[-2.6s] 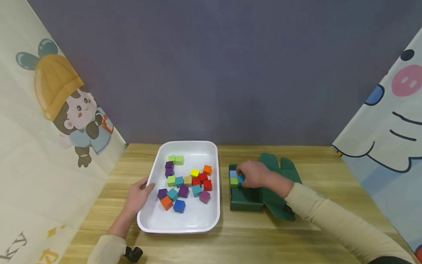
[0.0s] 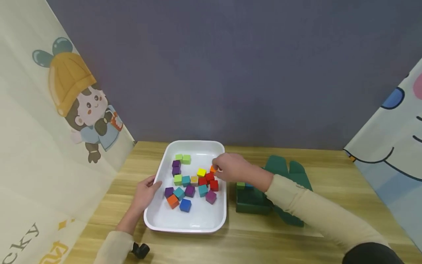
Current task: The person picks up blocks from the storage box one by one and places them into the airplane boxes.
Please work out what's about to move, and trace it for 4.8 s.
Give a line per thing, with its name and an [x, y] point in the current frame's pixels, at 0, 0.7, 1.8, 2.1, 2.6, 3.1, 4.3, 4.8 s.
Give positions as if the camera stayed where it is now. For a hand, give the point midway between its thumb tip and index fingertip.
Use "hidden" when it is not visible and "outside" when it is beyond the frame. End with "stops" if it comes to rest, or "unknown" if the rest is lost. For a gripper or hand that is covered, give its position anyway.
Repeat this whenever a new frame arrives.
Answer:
dark purple cube block: [176, 171] hidden [166, 171] [179, 169] [223, 178] [248, 184] [251, 193] [252, 193]
right hand: [217, 175] [169, 178] [169, 174] [181, 173] [222, 180] [248, 185] [255, 193] [255, 194]

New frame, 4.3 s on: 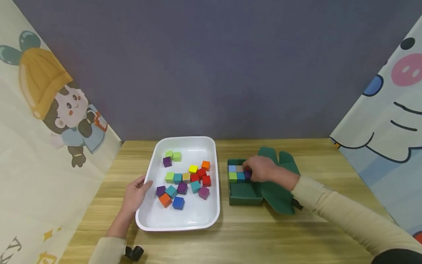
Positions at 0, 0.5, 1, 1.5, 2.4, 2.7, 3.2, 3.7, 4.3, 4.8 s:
dark purple cube block: [167, 162] [167, 162] [167, 162] [167, 162] hidden hidden hidden [171, 159] [216, 166] [236, 175]
right hand: [251, 175] [251, 176] [251, 177] [229, 166] [162, 165] [162, 164] [164, 165] [171, 163] [215, 170] [237, 178]

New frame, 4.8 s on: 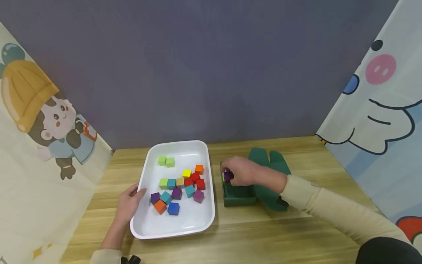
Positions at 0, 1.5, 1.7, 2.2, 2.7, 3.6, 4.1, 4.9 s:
dark purple cube block: [228, 176] [227, 184] stops
light green cube block: [170, 162] [170, 162] [170, 162] [170, 162] [170, 162] hidden hidden [181, 158]
right hand: [229, 179] [228, 183] [228, 184] [231, 186] [222, 178] [169, 163] [169, 162] [182, 159]

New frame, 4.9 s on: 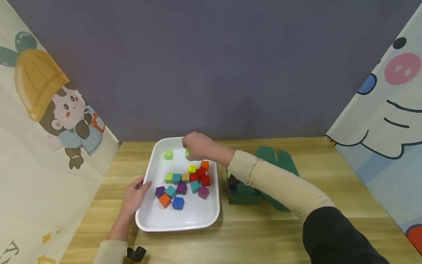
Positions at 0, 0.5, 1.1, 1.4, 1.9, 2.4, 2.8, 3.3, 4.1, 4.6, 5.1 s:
light green cube block: [187, 153] [230, 168] [240, 179] [239, 182] stops
right hand: [188, 154] [231, 173] [241, 182] [241, 184] [241, 183] [242, 184] [243, 186] [225, 178] [170, 160] [164, 159] [170, 157]

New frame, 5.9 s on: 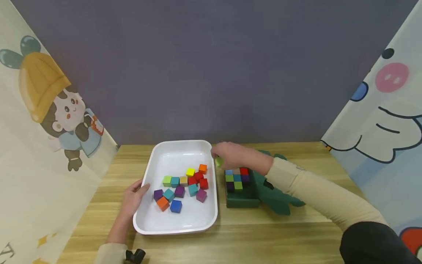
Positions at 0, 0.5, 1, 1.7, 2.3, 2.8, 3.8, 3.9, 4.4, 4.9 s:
light green cube block: [218, 161] [244, 176] [247, 183] [245, 185] [245, 186] hidden hidden hidden hidden [245, 186]
yellow cube block: [190, 172] [190, 172] [190, 172] [190, 172] [190, 172] [190, 172] [190, 172] [190, 172] [197, 171] [205, 169]
right hand: [220, 165] [245, 179] [248, 186] [248, 187] [249, 189] [241, 185] [189, 173] [189, 173] [188, 173] [207, 172]

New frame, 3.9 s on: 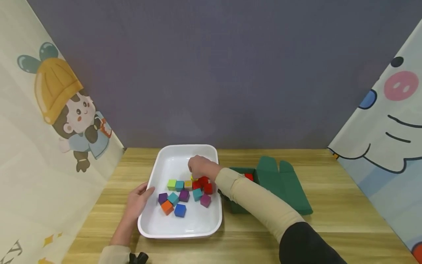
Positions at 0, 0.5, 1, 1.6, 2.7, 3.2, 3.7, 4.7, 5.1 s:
yellow cube block: [193, 178] [200, 176] [209, 173] [236, 190] [234, 197] stops
right hand: [194, 177] [193, 177] [211, 176] [236, 189] [238, 197] [237, 199] [243, 199] [207, 174] [206, 176]

